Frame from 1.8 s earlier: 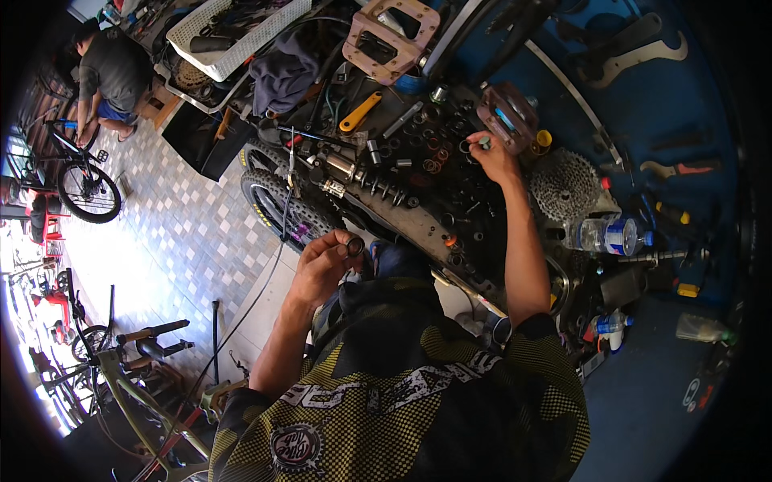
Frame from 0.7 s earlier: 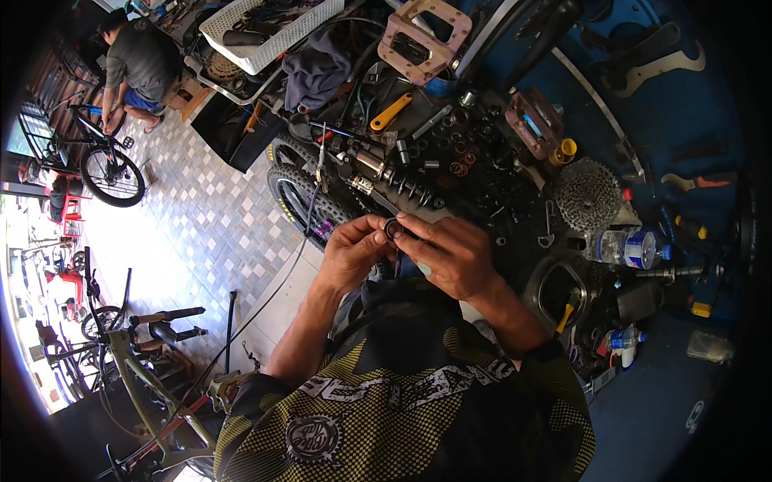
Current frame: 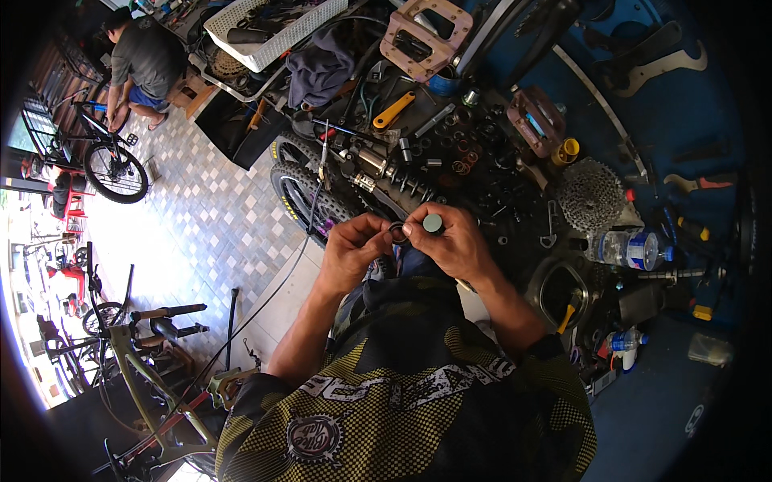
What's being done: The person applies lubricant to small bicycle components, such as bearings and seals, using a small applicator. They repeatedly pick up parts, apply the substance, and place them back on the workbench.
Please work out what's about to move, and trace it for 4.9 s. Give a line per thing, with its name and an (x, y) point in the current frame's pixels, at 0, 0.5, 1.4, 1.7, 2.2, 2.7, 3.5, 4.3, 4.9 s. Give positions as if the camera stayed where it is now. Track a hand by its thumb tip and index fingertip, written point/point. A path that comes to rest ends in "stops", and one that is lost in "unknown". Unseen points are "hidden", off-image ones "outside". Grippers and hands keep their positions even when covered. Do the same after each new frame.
small metal ball bearing: (397, 233) (390, 227) (394, 235) (394, 234) (395, 234) (394, 241) (359, 233) (382, 237) (378, 231)
grease syringe with pale green plunger: (432, 224) (423, 232) (431, 237) (449, 225) (438, 233) (432, 242) (423, 259) (489, 160) (493, 154)
left hand: (387, 232)/(390, 230) (391, 239)/(392, 226) (390, 246)/(391, 240) (388, 237)/(392, 236) (391, 239)/(388, 237) (386, 247)/(389, 238) (344, 222)/(358, 224) (369, 244)/(376, 239) (367, 238)/(375, 234)
right hand: (404, 230)/(407, 228) (399, 237)/(406, 234) (405, 238)/(411, 229) (424, 218)/(428, 217) (411, 234)/(415, 225) (402, 244)/(404, 229) (400, 253)/(397, 238) (477, 163)/(481, 158) (477, 155)/(480, 151)

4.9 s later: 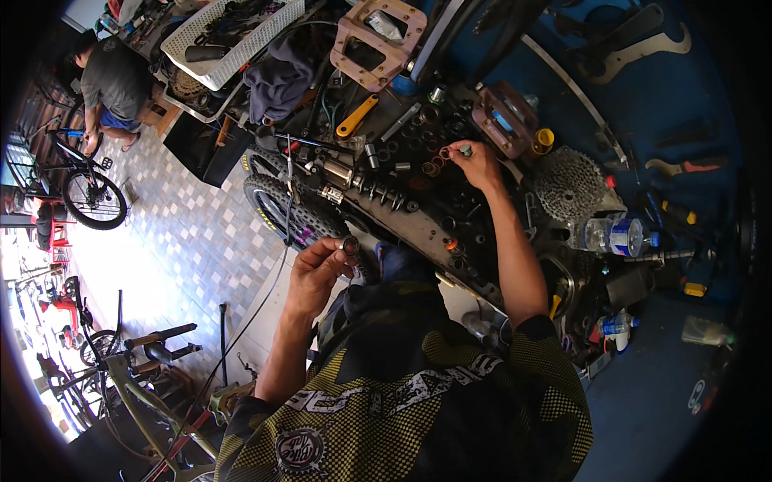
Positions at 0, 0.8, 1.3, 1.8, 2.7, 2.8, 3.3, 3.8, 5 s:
grease syringe with pale green plunger: (466, 151) (450, 159) (464, 146) (487, 140) (467, 166) (465, 187) (471, 234) (465, 241) (462, 182)
large red seal ring: hidden hidden hidden hidden (451, 161) (447, 170) (423, 210) (416, 217) hidden
right hand: (449, 154)/(452, 149) (447, 165)/(442, 153) (448, 151)/(450, 149) (470, 143)/(475, 140) (452, 167)/(454, 161) (447, 176)/(450, 171) (426, 210)/(431, 229) (424, 214)/(424, 236) (445, 174)/(440, 158)

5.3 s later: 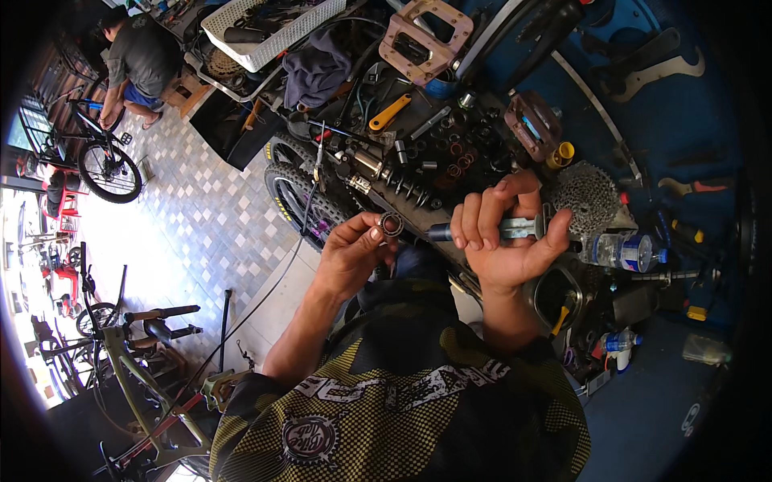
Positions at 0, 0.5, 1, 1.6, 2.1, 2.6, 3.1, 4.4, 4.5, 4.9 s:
small metal ball bearing: (391, 224) (396, 223) (402, 226) (405, 230) (410, 237) (385, 228) (380, 229) (382, 213) (384, 215) (388, 216)
grease syringe with pale green plunger: (489, 229) (470, 238) (475, 239) (462, 242) (506, 225) (469, 176) (459, 176) (436, 225) (441, 216) (434, 204)
small reddish seal ring: hidden hidden hidden hidden hidden hidden (449, 171) (383, 211) (385, 214) (389, 215)
left hand: (374, 230)/(386, 225) (381, 231)/(391, 224) (385, 234)/(394, 225) (394, 235)/(402, 230) (392, 238)/(401, 233) (370, 231)/(379, 232) (367, 232)/(374, 235) (373, 221)/(380, 211) stops
right hand: (574, 214)/(501, 192) (545, 223)/(486, 225) (539, 225)/(485, 229) (517, 230)/(475, 241) (564, 215)/(508, 214) (464, 178)/(460, 169) (459, 180)/(453, 171) (394, 218)/(395, 201) (397, 215)/(399, 203) (397, 209)/(399, 209)

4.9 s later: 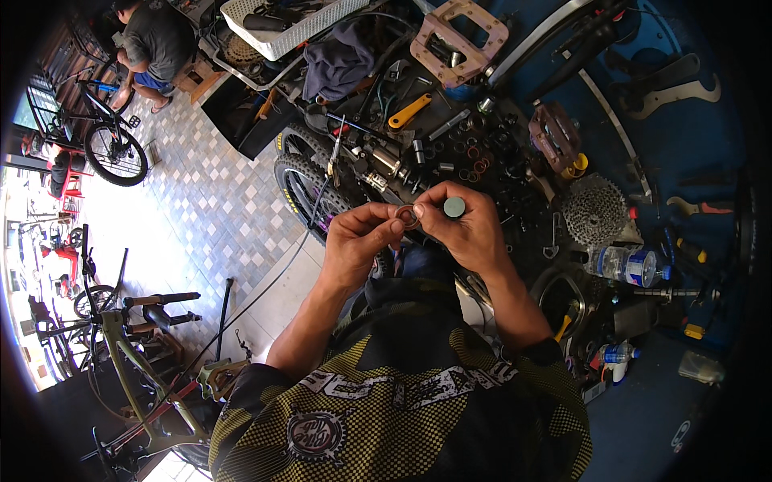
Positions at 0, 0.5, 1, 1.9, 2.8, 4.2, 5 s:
small metal ball bearing: (407, 217) (402, 219) (405, 217) (401, 224) (407, 204) (423, 227) (420, 233)
grease syringe with pale green plunger: (455, 207) (442, 217) (446, 212) (448, 218) (456, 228) (444, 260) (438, 267)
left hand: (395, 223)/(402, 213) (393, 223)/(390, 219) (401, 220)/(400, 218) (386, 212)/(395, 221) (389, 201)/(403, 206) (411, 228)/(417, 230) (414, 235)/(416, 235)
right hand: (418, 210)/(419, 210) (412, 218)/(422, 214) (412, 212)/(417, 212) (413, 212)/(416, 220) (419, 224)/(426, 196) (432, 248)/(438, 230) (434, 255)/(438, 247)

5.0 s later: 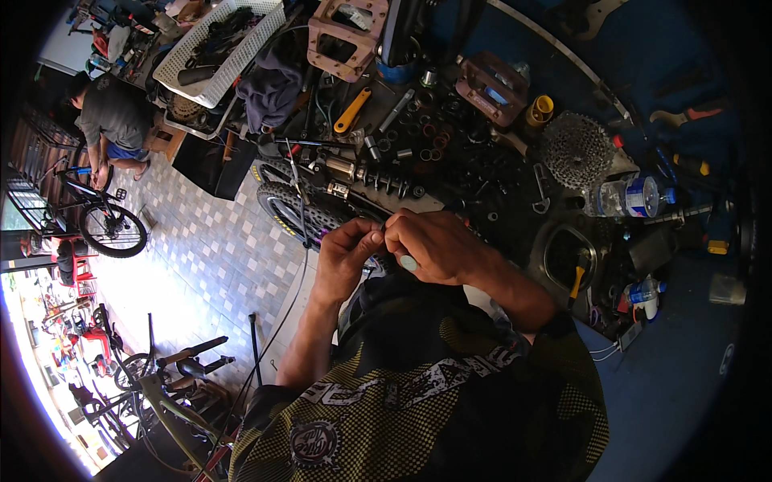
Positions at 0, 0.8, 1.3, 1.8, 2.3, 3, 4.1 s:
small metal ball bearing: (382, 231) (374, 238) (364, 238) (363, 236) (361, 231) (361, 231) (366, 222)
grease syringe with pale green plunger: (408, 260) (482, 147) (464, 135) (485, 132) (471, 139) (464, 147) (454, 197)
left hand: (378, 234)/(383, 233) (364, 240)/(369, 240) (353, 241)/(361, 240) (351, 238)/(359, 236) (347, 238)/(355, 234) (348, 238)/(356, 235) (349, 227)/(359, 223)
right hand: (402, 248)/(399, 242) (463, 154)/(463, 141) (459, 140)/(459, 136) (477, 132)/(478, 126) (465, 142)/(462, 129) (461, 152)/(458, 143) (423, 186)/(419, 195)

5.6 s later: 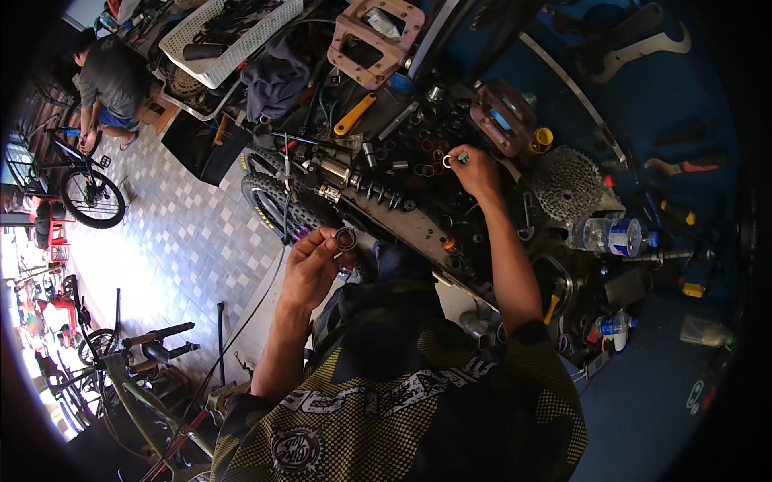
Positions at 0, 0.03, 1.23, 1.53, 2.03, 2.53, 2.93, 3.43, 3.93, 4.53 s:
grease syringe with pale green plunger: (462, 158) (461, 157) (450, 151) (436, 144) (435, 153) (446, 144) (447, 142) (442, 147) (437, 150) (430, 160)
small brass-colored seal ring: (448, 160) (447, 159) (436, 156) (417, 151) hidden hidden hidden hidden hidden hidden
right hand: (452, 160)/(454, 156) (451, 159)/(453, 155) (439, 154)/(441, 150) (425, 149)/(425, 143) (426, 160)/(429, 146) (425, 152)/(426, 144) (428, 149)/(426, 146) (422, 151)/(427, 147) (426, 158)/(428, 147) (423, 169)/(426, 156)

